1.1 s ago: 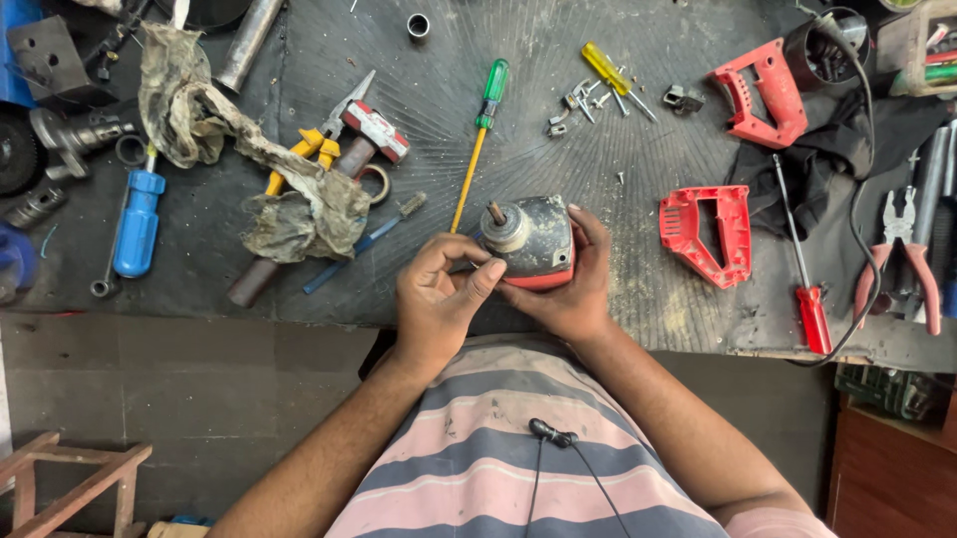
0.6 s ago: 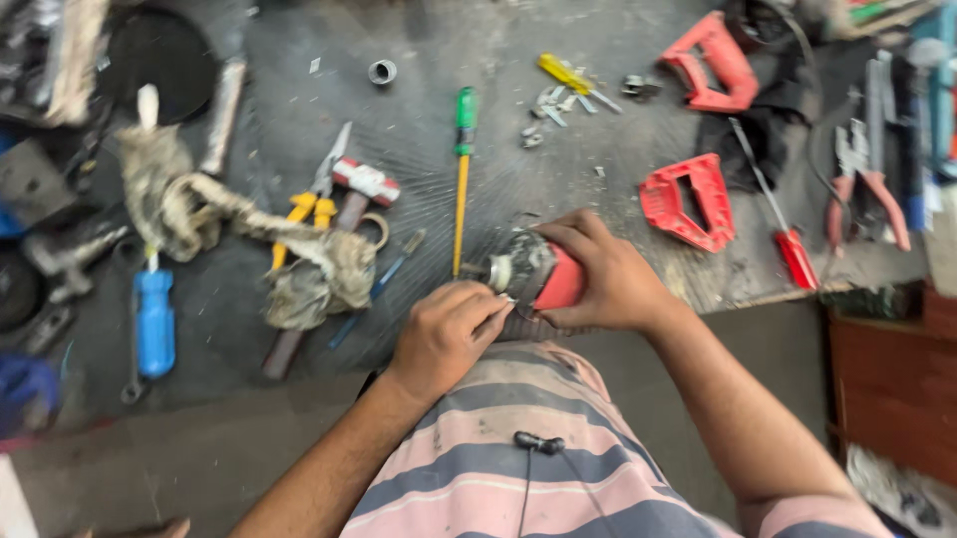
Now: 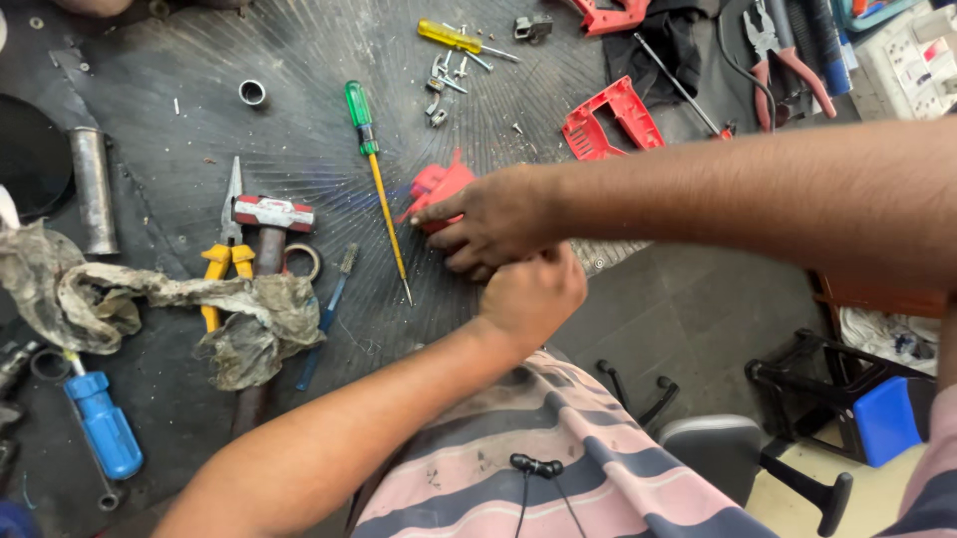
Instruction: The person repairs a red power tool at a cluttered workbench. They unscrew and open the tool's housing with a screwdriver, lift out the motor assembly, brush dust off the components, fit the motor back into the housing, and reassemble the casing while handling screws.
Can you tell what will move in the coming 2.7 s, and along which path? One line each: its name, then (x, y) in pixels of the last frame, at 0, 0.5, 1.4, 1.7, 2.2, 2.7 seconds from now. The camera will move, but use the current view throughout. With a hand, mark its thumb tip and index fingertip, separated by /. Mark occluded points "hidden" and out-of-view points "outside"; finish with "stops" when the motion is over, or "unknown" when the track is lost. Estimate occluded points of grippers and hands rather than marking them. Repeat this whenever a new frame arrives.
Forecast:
red power tool motor body: (444, 202) (466, 229) (462, 218) (452, 211) stops
long red-handled screwdriver: (694, 102) (694, 102) (732, 144) (618, 239) (612, 241) (607, 234)
left hand: (555, 261)/(549, 254) (482, 305)/(477, 280) (512, 259)/(500, 151) (548, 220)/(509, 127) (538, 222)/(516, 130) (531, 222)/(513, 127)
right hand: (495, 261)/(476, 265) (647, 101)/(650, 58) (725, 190)/(720, 185) (649, 263)/(654, 241) (646, 264)/(652, 240) (648, 258)/(652, 233)

